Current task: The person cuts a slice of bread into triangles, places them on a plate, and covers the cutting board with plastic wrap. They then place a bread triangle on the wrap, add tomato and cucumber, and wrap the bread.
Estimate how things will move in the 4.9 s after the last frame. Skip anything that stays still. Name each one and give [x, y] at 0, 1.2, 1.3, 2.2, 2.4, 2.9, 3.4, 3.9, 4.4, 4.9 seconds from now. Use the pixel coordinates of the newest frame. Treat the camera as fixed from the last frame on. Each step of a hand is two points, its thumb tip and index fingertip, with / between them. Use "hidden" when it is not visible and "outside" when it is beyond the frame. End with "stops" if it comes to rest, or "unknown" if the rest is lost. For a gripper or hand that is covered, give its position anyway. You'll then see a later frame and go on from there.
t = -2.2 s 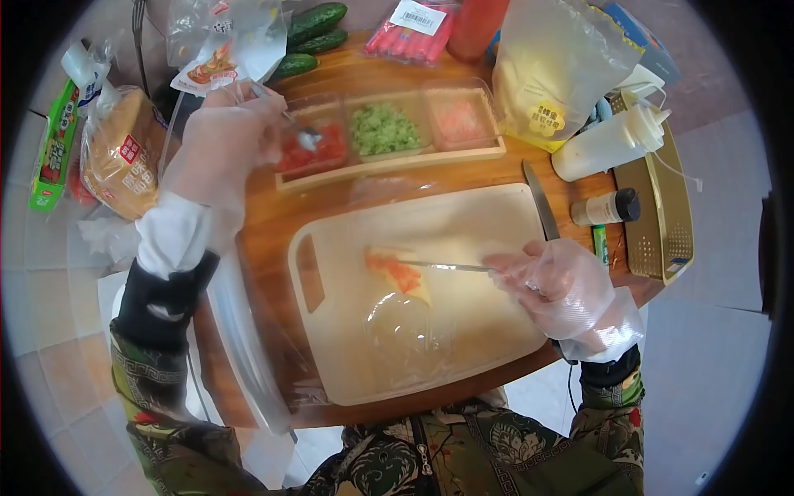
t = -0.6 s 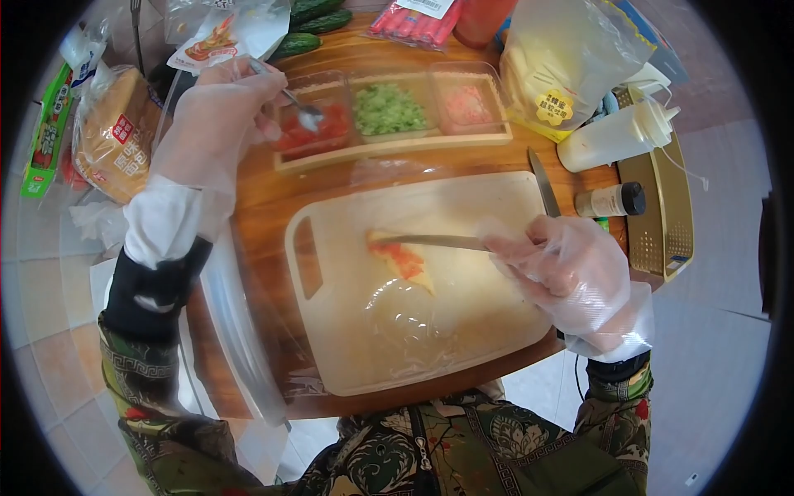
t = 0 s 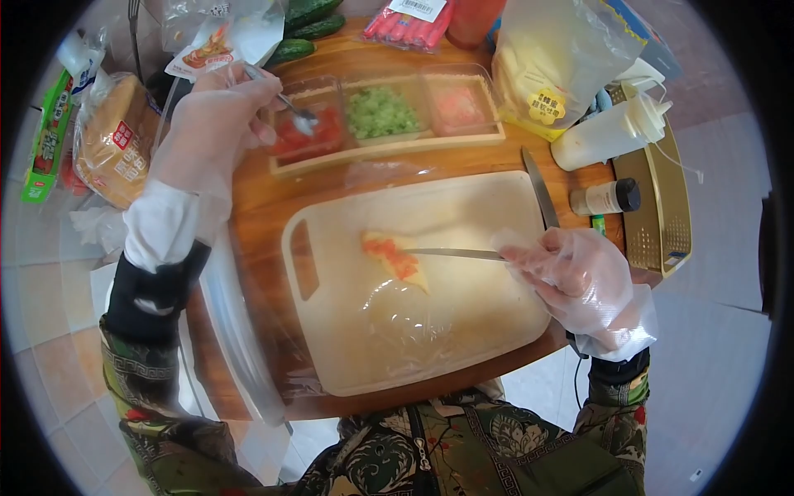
small metal spoon: [288, 104] [298, 105] [297, 106] [345, 157] [379, 189] [397, 200] [395, 203] [396, 203] [398, 197] [393, 186]
thin metal table knife: [474, 254] [466, 246] [466, 247] [499, 243] [506, 251] [492, 253] [485, 251] [482, 258] [483, 257] [486, 265]
spoonful of diced tomato: hidden hidden hidden [376, 197] [400, 229] [412, 240] [408, 242] stops
left hand: [275, 76]/[274, 85] [279, 78]/[279, 85] [285, 80]/[283, 88] [332, 121]/[325, 137] [375, 161]/[366, 174] [400, 181]/[395, 181] [399, 186]/[394, 183] [400, 186]/[395, 184] [401, 183]/[398, 179] [395, 172]/[390, 170]
right hand: [526, 271]/[511, 254] [518, 265]/[501, 242] [518, 267]/[501, 242] [546, 268]/[534, 249] [554, 277]/[541, 258] [536, 275]/[526, 257] [523, 269]/[513, 255] [519, 276]/[510, 260] [521, 276]/[513, 261] [529, 283]/[517, 261]

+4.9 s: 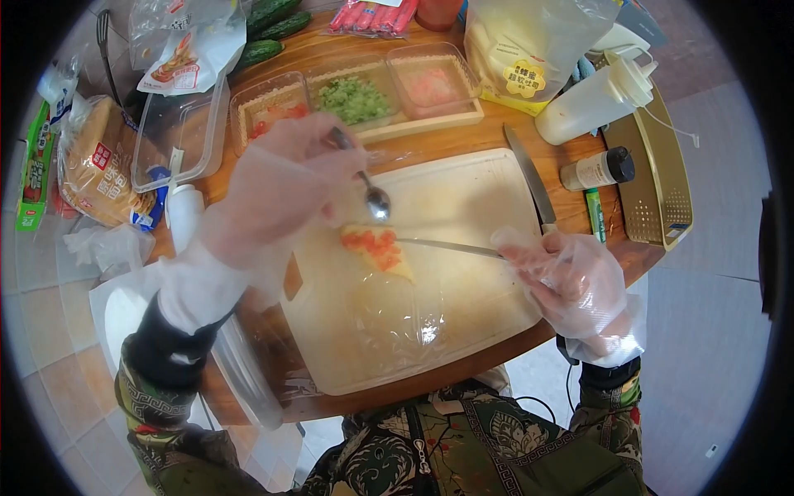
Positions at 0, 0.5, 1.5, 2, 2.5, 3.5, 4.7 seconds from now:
small metal spoon: [362, 175] [334, 148] [271, 110] [261, 106] [264, 103] [268, 96] [364, 215]
thin metal table knife: [471, 249] [474, 234] [454, 196] [458, 201] [452, 204] [448, 208] [492, 257]
spoonful of diced tomato: hidden hidden hidden hidden hidden [290, 119] [393, 264]
left hand: [363, 159]/[359, 159] [329, 120]/[328, 124] [265, 96]/[262, 96] [245, 79]/[249, 87] [245, 78]/[251, 88] [249, 71]/[256, 82] [356, 184]/[352, 200]
right hand: [519, 265]/[504, 243] [540, 264]/[520, 247] [503, 219]/[491, 202] [508, 227]/[493, 208] [520, 238]/[509, 226] [512, 233]/[490, 211] [544, 278]/[537, 266]

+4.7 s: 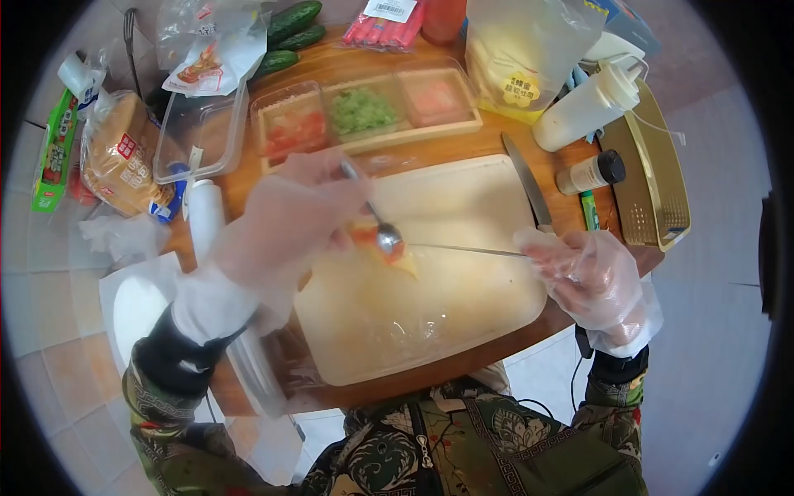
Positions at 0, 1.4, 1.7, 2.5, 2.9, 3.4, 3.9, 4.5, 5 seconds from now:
small metal spoon: [371, 208] [384, 212] [383, 209] [378, 203] [377, 202] [375, 197] [374, 191] [370, 183] [381, 175]
thin metal table knife: [488, 250] [479, 261] [479, 261] [465, 269] [468, 265] [471, 260] [476, 255] [487, 251] [490, 237]
left hand: [365, 180]/[361, 195] [384, 196]/[380, 200] [383, 194]/[379, 194] [377, 185]/[373, 184] [378, 182]/[374, 182] [377, 176]/[375, 178] [369, 163]/[363, 168] [354, 156]/[352, 153] [366, 134]/[357, 145]
right hand: [537, 271]/[529, 258] [517, 272]/[513, 266] [518, 273]/[515, 265] [518, 288]/[499, 267] [516, 286]/[499, 261] [521, 281]/[504, 258] [518, 268]/[515, 254] [523, 256]/[517, 256] [526, 256]/[519, 247]

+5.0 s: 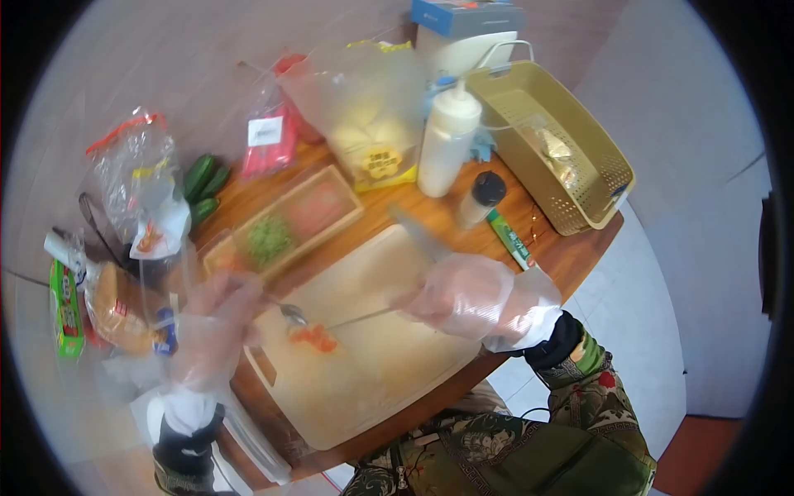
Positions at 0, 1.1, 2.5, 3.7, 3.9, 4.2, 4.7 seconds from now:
small metal spoon: [273, 301] [267, 307] [245, 221] [236, 237] [240, 267] [260, 312] [274, 316]
thin metal table knife: [376, 314] [373, 312] [375, 278] [376, 281] [379, 287] [380, 303] [369, 323]
spoonful of diced cucumber: hidden hidden hidden [258, 248] [271, 284] [288, 334] [297, 339]
left hand: [249, 281]/[253, 285] [253, 292]/[256, 291] [236, 204]/[238, 213] [212, 222]/[221, 230] [222, 251]/[230, 260] [248, 296]/[254, 305] [264, 298]/[269, 305]
right hand: [415, 316]/[406, 311] [404, 306]/[402, 307] [414, 281]/[403, 271] [425, 290]/[415, 288] [428, 300]/[419, 296] [428, 315]/[418, 312] [406, 326]/[406, 322]

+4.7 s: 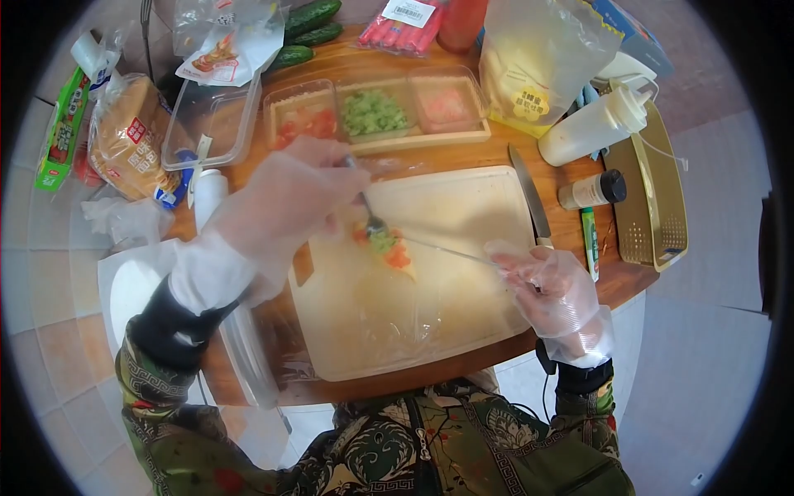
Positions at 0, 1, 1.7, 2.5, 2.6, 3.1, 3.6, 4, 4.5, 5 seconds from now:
small metal spoon: [363, 201] [370, 197] [366, 194] [355, 189] [354, 189] [351, 188] [352, 189] [352, 187] stops
thin metal table knife: [464, 254] [459, 260] [464, 251] [452, 254] [452, 254] [447, 252] [451, 250] [453, 250] [436, 243] [437, 248]
spoonful of diced cucumber: [382, 241] [384, 238] [380, 233] [368, 229] [368, 229] [362, 227] [364, 227] [363, 225] stops
left hand: [366, 172]/[360, 185] [377, 178]/[365, 193] [376, 173]/[361, 182] [366, 168]/[350, 178] [366, 166]/[349, 179] [360, 163]/[346, 178] [365, 167]/[348, 180] [363, 163]/[347, 175] [364, 164]/[347, 177] [359, 161]/[346, 169]
right hand: [506, 274]/[507, 270] [502, 276]/[499, 270] [508, 275]/[501, 263] [495, 273]/[488, 261] [494, 274]/[487, 262] [491, 269]/[481, 258] [494, 270]/[487, 255] [495, 272]/[488, 257] [481, 265]/[468, 249] [478, 266]/[467, 253]

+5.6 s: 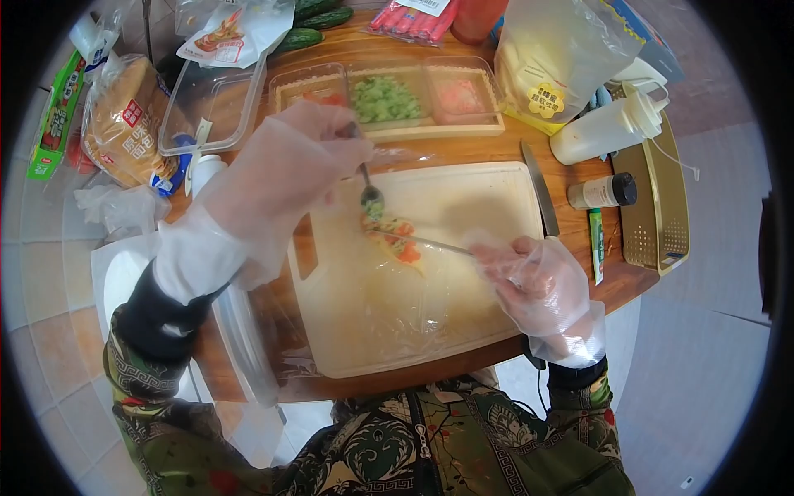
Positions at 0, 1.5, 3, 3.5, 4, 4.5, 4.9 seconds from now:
small metal spoon: [363, 170] [405, 203] [397, 191] [398, 189] [393, 179] [381, 163] [386, 155]
thin metal table knife: [447, 247] [476, 260] [472, 249] [474, 249] [471, 260] [476, 248] [483, 244]
spoonful of diced cucumber: [373, 211] [405, 243] [400, 236] stops
left hand: [374, 146]/[359, 161] [412, 184]/[404, 190] [407, 171]/[392, 180] [406, 168]/[394, 176] [398, 157]/[391, 166] [385, 139]/[374, 147] [385, 126]/[376, 136]
right hand: [490, 263]/[478, 246] [526, 289]/[519, 276] [516, 272]/[509, 249] [515, 268]/[506, 252] [513, 278]/[504, 264] [526, 282]/[517, 269] [521, 263]/[515, 250]

